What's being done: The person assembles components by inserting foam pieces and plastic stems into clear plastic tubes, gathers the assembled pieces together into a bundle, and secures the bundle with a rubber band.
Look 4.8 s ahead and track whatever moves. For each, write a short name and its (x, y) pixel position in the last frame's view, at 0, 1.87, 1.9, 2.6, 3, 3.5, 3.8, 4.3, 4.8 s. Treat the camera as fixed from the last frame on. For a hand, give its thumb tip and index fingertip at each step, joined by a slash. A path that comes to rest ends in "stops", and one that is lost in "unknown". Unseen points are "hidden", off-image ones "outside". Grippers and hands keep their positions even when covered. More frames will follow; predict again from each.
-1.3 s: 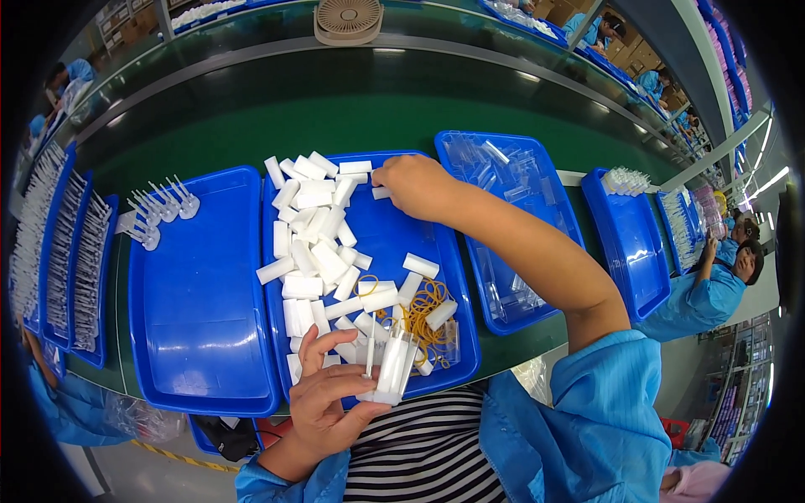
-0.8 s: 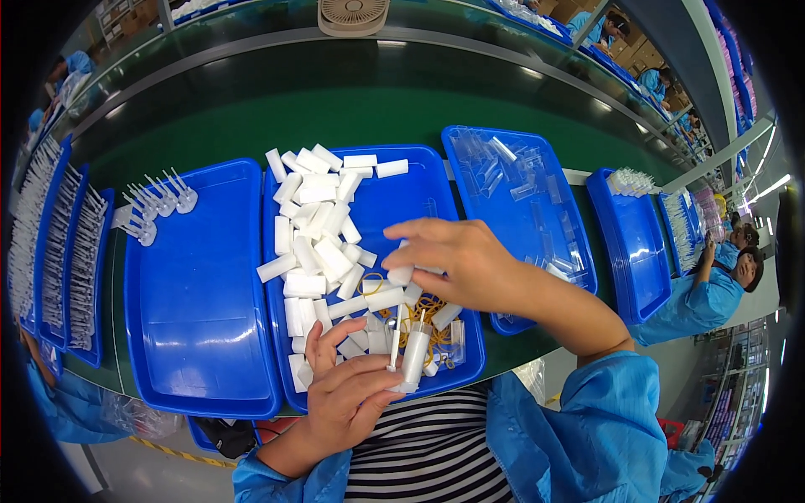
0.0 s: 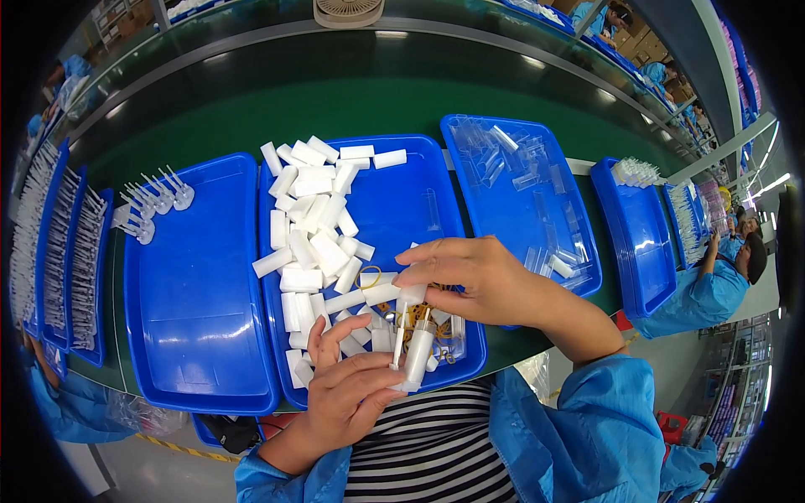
plastic stem holder with bundled foam-filled tubes: (411, 360) (420, 381) (420, 381) (425, 383) (427, 382) (416, 375) (413, 369) (401, 360) (398, 357)
white foam piece: (413, 290) (415, 364) (415, 364) (417, 371) (418, 370) (413, 365) (414, 362) (391, 356) (389, 352)
left hand: (401, 390)/(404, 377) (417, 411)/(400, 378) (417, 411)/(400, 377) (417, 413)/(403, 383) (420, 408)/(419, 381) (413, 402)/(422, 379) (404, 390)/(421, 375) (394, 389)/(406, 369) (395, 388)/(405, 365)
right hand: (425, 295)/(403, 280) (435, 356)/(418, 341) (433, 356)/(416, 340) (430, 370)/(409, 350) (435, 370)/(414, 350) (436, 362)/(407, 338) (421, 356)/(407, 336) (568, 168)/(568, 162) (549, 190)/(548, 166)

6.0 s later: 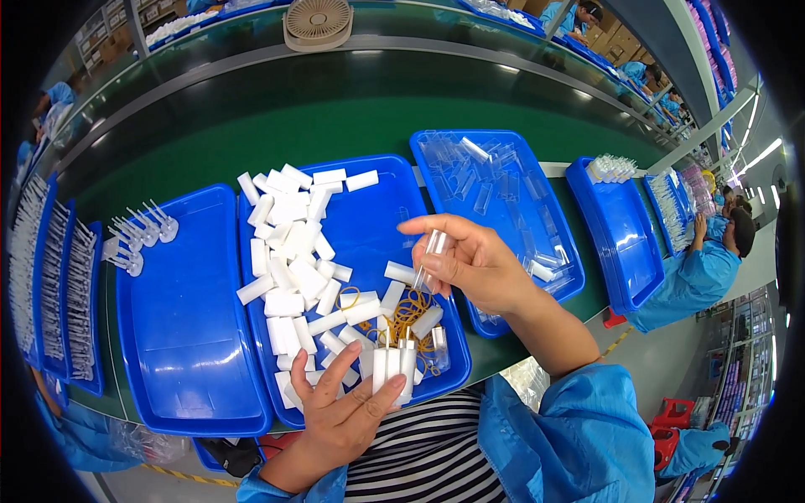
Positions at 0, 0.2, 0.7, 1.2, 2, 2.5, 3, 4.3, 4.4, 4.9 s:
white foam piece: (386, 368) (388, 368) (389, 369) (388, 366) (390, 366) (403, 368) (405, 369) (402, 373) (404, 374) (398, 366)
clear plastic tube: (430, 260) (413, 277) (397, 311) (397, 317) (400, 321) (405, 325) (408, 325) (406, 336) (406, 339) (402, 356)
left hand: (391, 402)/(400, 377) (395, 402)/(403, 377) (394, 401)/(403, 379) (393, 397)/(402, 375) (394, 398)/(370, 361) (392, 394)/(390, 363) (394, 396)/(394, 361) (398, 397)/(407, 370) (398, 401)/(400, 368) (394, 395)/(323, 398)
right hand: (425, 271)/(406, 238) (410, 281)/(386, 233) (394, 322)/(366, 275) (392, 326)/(364, 278) (395, 331)/(370, 280) (400, 339)/(372, 290) (403, 340)/(374, 290) (404, 356)/(370, 314) (405, 355)/(371, 316) (402, 348)/(371, 326)

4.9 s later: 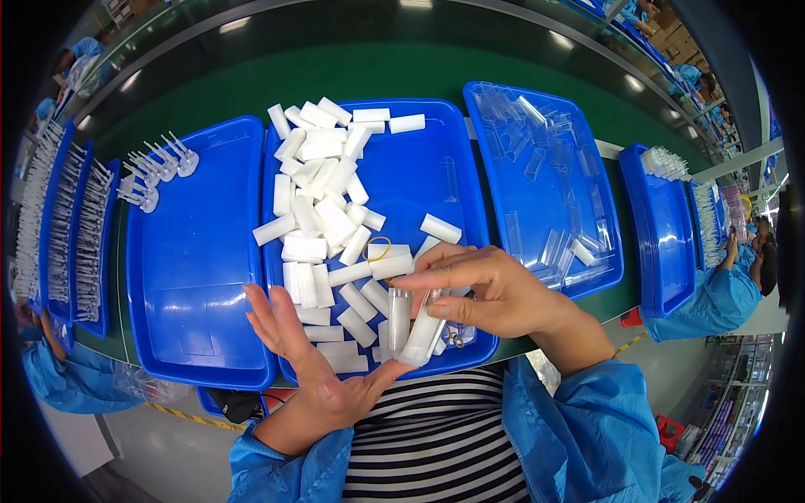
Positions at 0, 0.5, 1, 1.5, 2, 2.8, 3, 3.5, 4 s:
plastic stem holder with bundled foam-filled tubes: (414, 331) (410, 325) (429, 333) (422, 363) (368, 372) (364, 353) (370, 372) (384, 336) (370, 320)
white foam piece: (423, 334) (417, 327) (437, 342) (427, 373) (371, 383) (368, 365) (374, 383) (387, 348) (373, 332)
clear plastic tube: (426, 322) (416, 324) (437, 339) (427, 373) (371, 383) (368, 365) (374, 383) (387, 348) (373, 332)
yellow rubber band: hidden hidden hidden hidden hidden (422, 328) (451, 339) (470, 306) (375, 343)
left hand: (412, 365)/(333, 369) (406, 356)/(297, 353) (428, 372)/(402, 281) (445, 385)/(441, 316) (416, 373)/(403, 348) (411, 375)/(395, 352) (414, 413)/(404, 382) (430, 364)/(381, 250) (409, 339)/(327, 224)
right hand: (429, 314)/(398, 284) (416, 316)/(387, 288) (442, 377)/(421, 314) (407, 399)/(371, 334) (472, 335)/(477, 289) (435, 335)/(447, 326) (484, 282)/(470, 301) (561, 289)/(512, 201) (431, 401)/(415, 370)

